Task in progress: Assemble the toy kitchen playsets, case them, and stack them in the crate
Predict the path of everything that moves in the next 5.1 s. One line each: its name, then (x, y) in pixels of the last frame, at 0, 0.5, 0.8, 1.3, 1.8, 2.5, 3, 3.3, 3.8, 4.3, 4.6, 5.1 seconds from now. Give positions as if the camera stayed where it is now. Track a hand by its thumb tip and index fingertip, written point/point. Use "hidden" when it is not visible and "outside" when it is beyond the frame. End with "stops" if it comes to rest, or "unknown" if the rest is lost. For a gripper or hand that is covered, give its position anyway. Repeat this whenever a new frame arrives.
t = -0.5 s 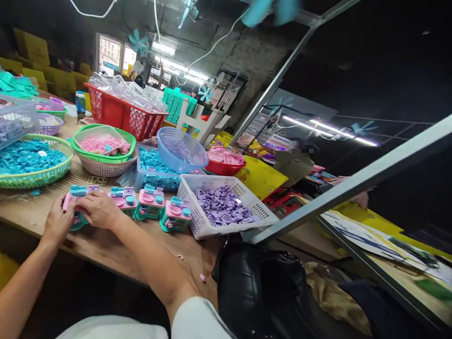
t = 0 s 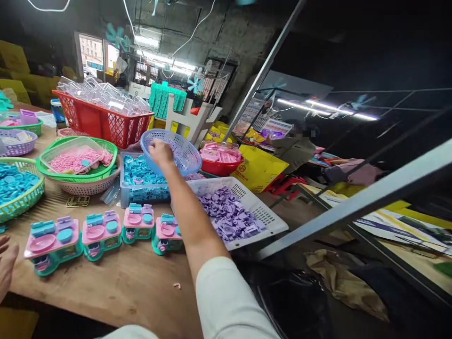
pink and teal toy kitchen: (168, 234) (168, 234) (168, 234) (168, 234) (168, 234) (161, 238) (167, 242) (169, 244) (168, 246) stops
pink and teal toy kitchen: (138, 223) (138, 223) (138, 223) (147, 222) (123, 220) stops
pink and teal toy kitchen: (102, 234) (107, 226) (103, 213) (95, 214) stops
clear plastic cover: hidden (168, 155) (165, 191) (157, 276) (158, 283) (184, 264) (174, 239) (160, 235) (159, 235) stops
right hand: (147, 152)/(148, 152) (168, 155)/(172, 159) (180, 179)/(177, 196) (167, 270)/(168, 271) (157, 318)/(152, 263) (186, 296)/(184, 238) (160, 265)/(172, 219) (155, 255)/(154, 218) (154, 258)/(154, 221) (158, 255)/(149, 221) (155, 255)/(148, 222) (154, 258)/(153, 223)

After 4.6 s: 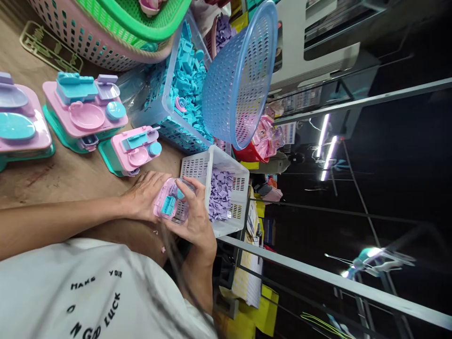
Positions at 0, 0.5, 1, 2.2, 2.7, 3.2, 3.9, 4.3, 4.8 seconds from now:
pink and teal toy kitchen: (167, 200) (167, 201) (167, 201) (168, 204) (167, 205) (167, 204) (167, 202) (163, 187) (169, 172)
clear plastic cover: (174, 202) (175, 204) (175, 203) (176, 207) (174, 206) (174, 205) (172, 204) (170, 191) (180, 170)
right hand: (161, 217)/(174, 182) (158, 219)/(177, 183) (159, 220)/(176, 184) (160, 222)/(173, 183) (160, 223)/(173, 185) (162, 223)/(169, 182) (163, 221)/(168, 180) (159, 212)/(174, 166) (237, 132)/(234, 123)

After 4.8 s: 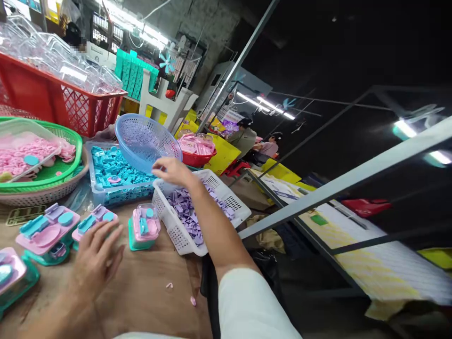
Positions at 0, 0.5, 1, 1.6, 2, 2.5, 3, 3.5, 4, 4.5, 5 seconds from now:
pink and teal toy kitchen: (95, 224) (104, 231) (107, 257) (111, 272) (114, 269) (123, 275) (125, 272) (124, 276) stops
clear plastic cover: hidden hidden (141, 277) (149, 294) (146, 303) (121, 279) (121, 270) (115, 276) (119, 276) stops
left hand: (120, 245)/(127, 223) (111, 236)/(113, 215) (111, 272)/(110, 245) (114, 302)/(89, 257) (114, 299)/(107, 236) (134, 293)/(118, 249) (131, 292)/(120, 249) (133, 289)/(121, 251) (130, 292)/(121, 250) stops
right hand: (152, 178)/(150, 174) (158, 155)/(157, 159) (155, 262)/(148, 257) (154, 336)/(141, 272) outside/(136, 280) (130, 292)/(102, 252) (129, 296)/(106, 250) (128, 292)/(90, 258) (128, 300)/(104, 252) (129, 300)/(103, 254) (130, 298)/(100, 255)

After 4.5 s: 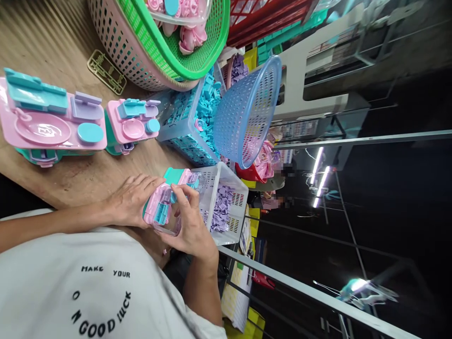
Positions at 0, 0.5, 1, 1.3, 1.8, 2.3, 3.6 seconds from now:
pink and teal toy kitchen: (157, 205) (158, 205) (157, 207) (157, 207) (155, 206) (157, 208) (175, 156)
clear plastic cover: (167, 210) (167, 209) (167, 211) (167, 210) (164, 210) (167, 212) (182, 151)
left hand: (154, 218)/(167, 185) (154, 218)/(167, 184) (152, 219)/(165, 184) (153, 218)/(165, 185) (150, 219)/(164, 181) (151, 221)/(165, 186) (168, 170)/(176, 153)
right hand: (158, 227)/(170, 184) (160, 227)/(165, 181) (155, 227)/(164, 188) (156, 227)/(160, 186) (155, 228)/(158, 187) (157, 228)/(159, 188) (173, 168)/(197, 152)

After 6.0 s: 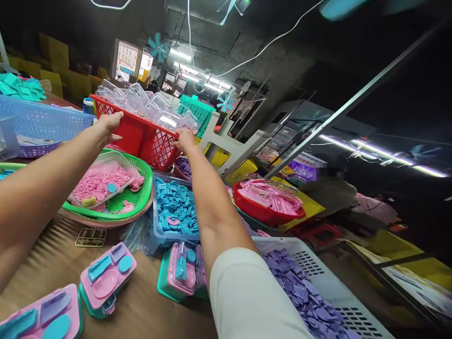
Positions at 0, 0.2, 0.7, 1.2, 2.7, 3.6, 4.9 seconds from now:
pink and teal toy kitchen: (107, 280) (107, 280) (107, 280) (107, 280) (107, 280) (146, 325) (154, 337)
red crate of clear covers: (141, 135) (146, 138) (179, 164) (198, 175) (205, 179) stops
left hand: (125, 114)/(118, 118) (138, 121)/(129, 123) unknown
right hand: (173, 145)/(173, 140) (186, 148)/(187, 144) (232, 179)/(238, 180) (261, 201)/(265, 200) outside outside/(237, 333) outside/(131, 320)

